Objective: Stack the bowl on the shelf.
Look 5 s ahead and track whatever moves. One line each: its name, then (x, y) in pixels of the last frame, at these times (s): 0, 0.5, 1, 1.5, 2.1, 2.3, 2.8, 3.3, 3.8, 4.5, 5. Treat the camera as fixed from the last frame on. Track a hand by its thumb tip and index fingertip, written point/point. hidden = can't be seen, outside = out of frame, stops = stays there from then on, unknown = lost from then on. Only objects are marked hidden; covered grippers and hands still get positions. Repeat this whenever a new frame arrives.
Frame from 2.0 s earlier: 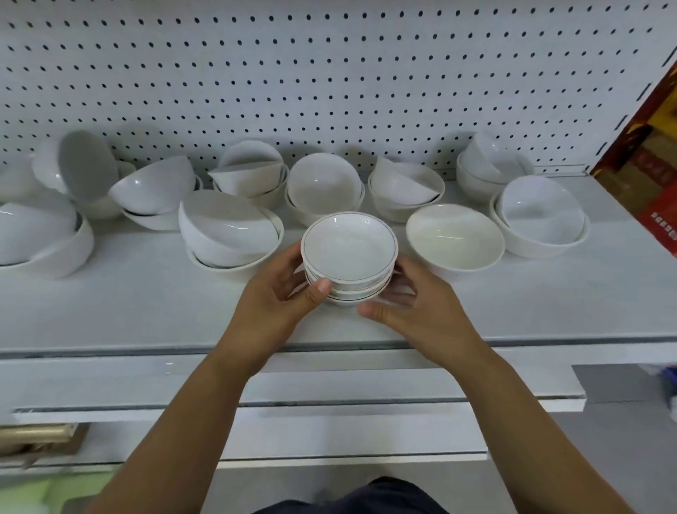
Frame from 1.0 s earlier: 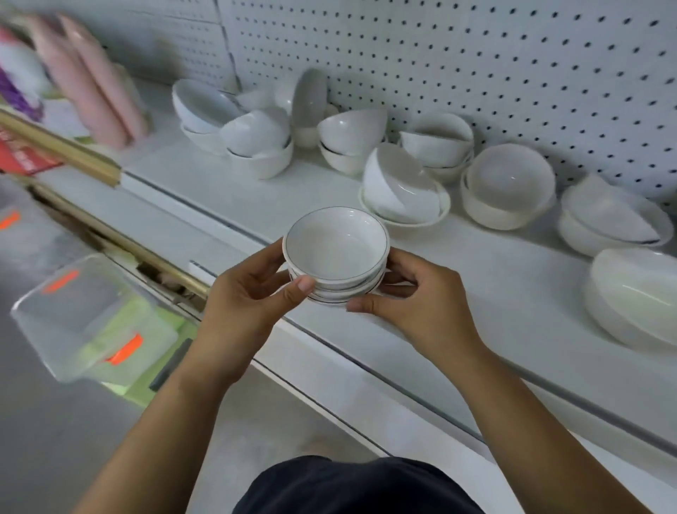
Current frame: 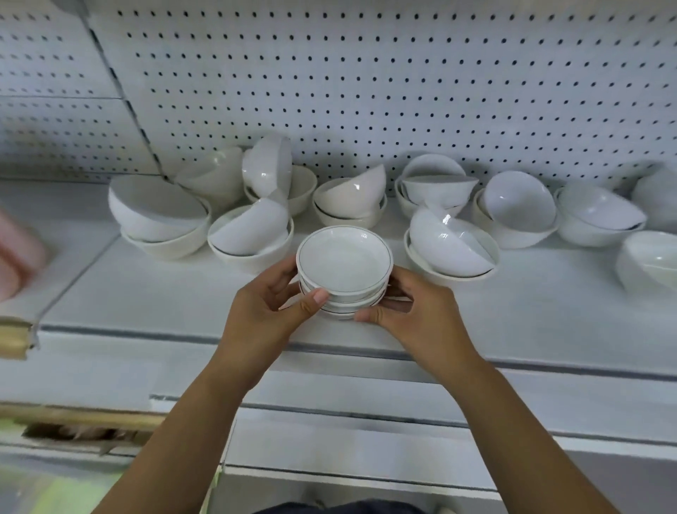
small dark-rimmed white dish: (439, 191) (439, 191) (418, 188) (427, 166) (357, 224) (355, 238) (352, 246) (352, 246) (341, 245) stops
left hand: (324, 298)/(313, 255) (312, 239)/(338, 233) (312, 243)/(335, 234) (309, 238)/(334, 234) (290, 237)/(330, 236) (287, 237)/(330, 237) (293, 240)/(329, 237) (295, 243)/(324, 236) (262, 247)/(294, 247) (302, 244)/(305, 231) (300, 254)/(305, 234)
right hand: (355, 318)/(367, 272) (419, 203)/(420, 197) (417, 189)/(420, 186) (426, 160)/(428, 152) (359, 246)/(360, 235) (356, 262)/(359, 254) (355, 273)/(352, 270) (346, 291)/(391, 236) (348, 262)/(362, 223) (333, 307)/(359, 222) (333, 309)/(362, 228)

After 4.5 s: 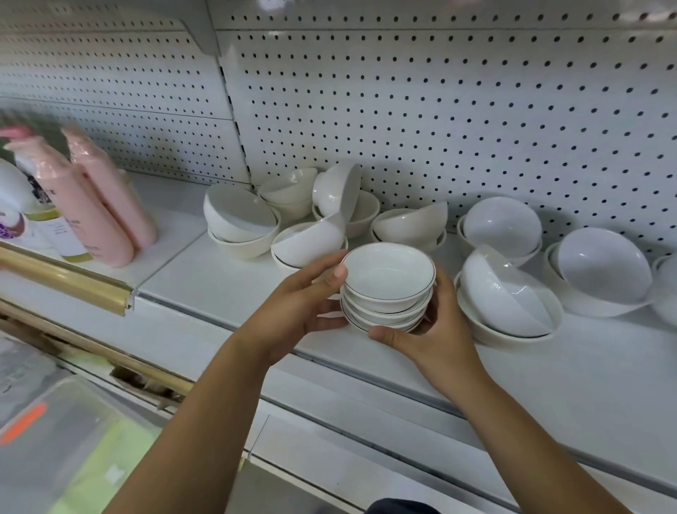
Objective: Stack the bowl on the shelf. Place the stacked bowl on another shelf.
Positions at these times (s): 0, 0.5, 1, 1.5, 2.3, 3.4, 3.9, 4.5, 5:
stack of small dark-rimmed white dishes: (385, 307) (382, 311) (374, 321) (385, 322) (385, 320) outside hidden hidden hidden
small dark-rimmed white dish: (388, 274) (385, 276) (383, 280) (393, 285) (392, 282) (616, 440) hidden hidden hidden
left hand: (348, 268)/(356, 256) (345, 277)/(355, 259) (337, 274)/(360, 261) (356, 281)/(373, 271) (353, 290)/(369, 262) (542, 456)/(530, 363) unknown
right hand: (365, 335)/(409, 257) (365, 336)/(410, 264) (355, 345)/(417, 268) (372, 339)/(416, 279) (371, 349)/(438, 266) outside unknown

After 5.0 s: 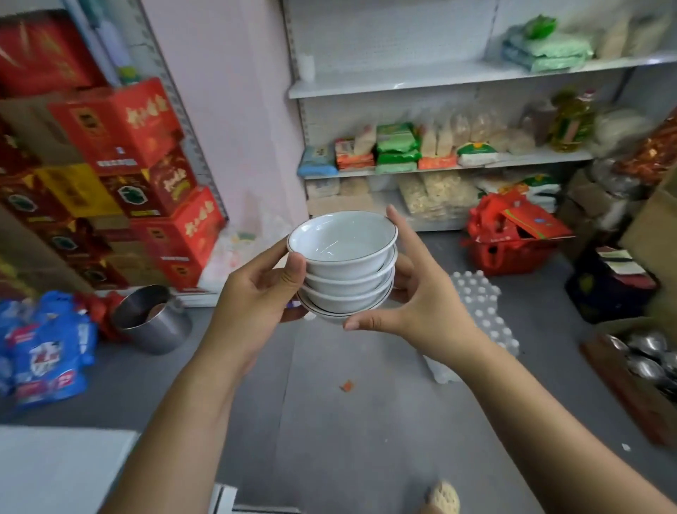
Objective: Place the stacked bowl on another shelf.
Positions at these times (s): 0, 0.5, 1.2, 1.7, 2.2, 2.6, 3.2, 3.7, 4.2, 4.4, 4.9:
stack of small dark-rimmed white dishes: (345, 293) (442, 133) (382, 50) (356, 48) (354, 40) (342, 41) (327, 54) (325, 60) stops
small dark-rimmed white dish: (343, 243) (447, 97) (382, 26) (355, 30) (354, 24) (341, 28) (326, 43) (324, 49) stops
left hand: (307, 238)/(308, 230) (402, 127)/(399, 136) (368, 43)/(370, 54) (345, 43)/(345, 51) (344, 35)/(342, 46) (334, 39)/(333, 48) (323, 56)/(321, 64) (319, 64)/(318, 67) (316, 63)/(317, 65) (317, 70)/(313, 68) (313, 81)/(308, 82)
right hand: (350, 327)/(391, 209) (431, 177)/(454, 111) (382, 81)/(404, 38) (358, 74)/(372, 40) (354, 61)/(364, 32) (344, 62)/(352, 37) (328, 75)/(340, 55) (326, 81)/(334, 62) (325, 81)/(332, 62) (323, 77)/(329, 59) (323, 76)/(332, 62)

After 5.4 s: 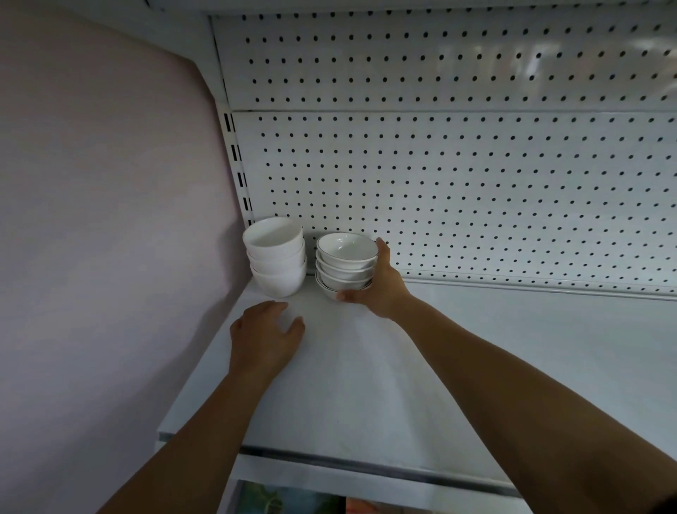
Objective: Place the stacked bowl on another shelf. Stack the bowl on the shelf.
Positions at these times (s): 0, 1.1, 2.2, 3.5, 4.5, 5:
stack of small dark-rimmed white dishes: (345, 274) (351, 298) hidden hidden hidden hidden
small dark-rimmed white dish: (347, 250) (354, 270) hidden hidden hidden hidden
left hand: (298, 317)/(284, 303) (340, 401)/(324, 355) unknown
right hand: (336, 295)/(375, 239) (431, 437)/(454, 372) unknown

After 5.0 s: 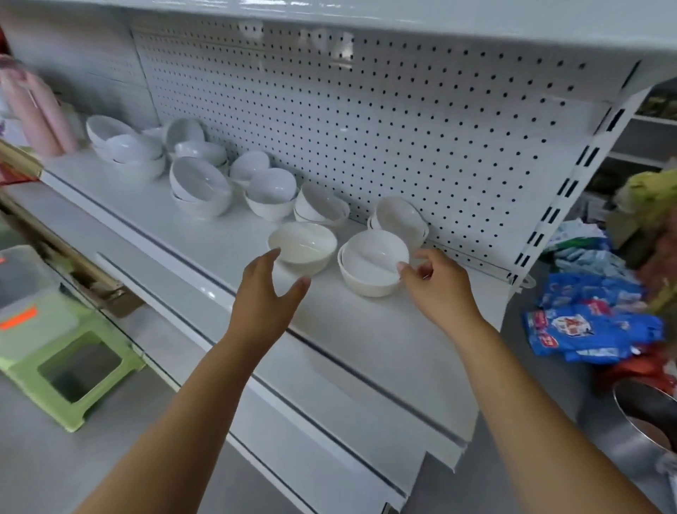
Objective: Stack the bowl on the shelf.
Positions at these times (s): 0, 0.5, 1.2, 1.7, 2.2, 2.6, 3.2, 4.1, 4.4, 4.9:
plain white bowl: (376, 256) (373, 256) (339, 223) (261, 222) (220, 217) (231, 227) (227, 224) (220, 239) (217, 237) (225, 239)
plain white bowl: (320, 203) (320, 203) (320, 203) (320, 203) (320, 203) (317, 206) (305, 191) (254, 231) (253, 229) (260, 230)
left hand: (308, 275)/(277, 245) (305, 265)/(282, 243) (319, 257)/(305, 205) (273, 249)/(252, 198) (239, 235)/(217, 204) (241, 248)/(226, 213) (232, 248)/(232, 213) (225, 247)/(235, 215) (224, 240)/(235, 213) (234, 239)/(243, 212)
right hand: (402, 262)/(412, 255) (393, 249)/(401, 259) (372, 214)/(377, 232) (304, 218)/(303, 237) (299, 200)/(305, 202) (302, 204)/(311, 218) (293, 182)/(296, 193) (240, 239)/(242, 232) (240, 244)/(243, 231) (353, 208)/(375, 208)

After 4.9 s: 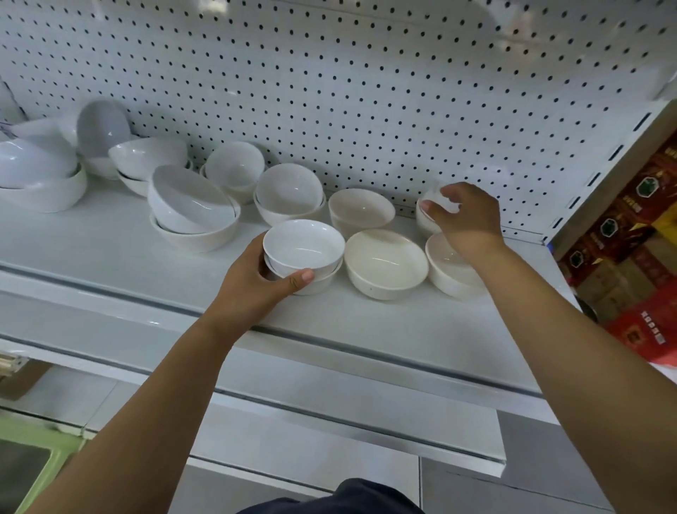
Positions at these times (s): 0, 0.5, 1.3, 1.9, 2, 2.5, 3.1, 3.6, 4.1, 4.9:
plain white bowl: (304, 248) (304, 247) (302, 252) (298, 267) (299, 265) (305, 267) stops
plain white bowl: (438, 199) (439, 201) (331, 212) (304, 235) (304, 234) (305, 237) (306, 237) (308, 238) (308, 245) (308, 256)
plain white bowl: (289, 190) (289, 190) (289, 190) (289, 190) (289, 190) (289, 190) (286, 189) (289, 181) (312, 183) (308, 223)
left hand: (312, 274)/(292, 232) (309, 273)/(292, 230) (302, 276)/(285, 233) (298, 279)/(282, 237) (301, 278)/(282, 236) (284, 241)/(279, 234) (269, 221)/(281, 230) (270, 220)/(282, 233) (272, 227)/(285, 232) (275, 225)/(279, 217)
right hand: (423, 202)/(438, 196) (435, 205)/(451, 225) (356, 219)/(350, 212) (329, 255)/(314, 248) (330, 253)/(314, 246) (331, 185)/(332, 190) (296, 180)/(328, 179) (305, 164)/(335, 167) (336, 170)/(363, 192) (334, 204)/(352, 230)

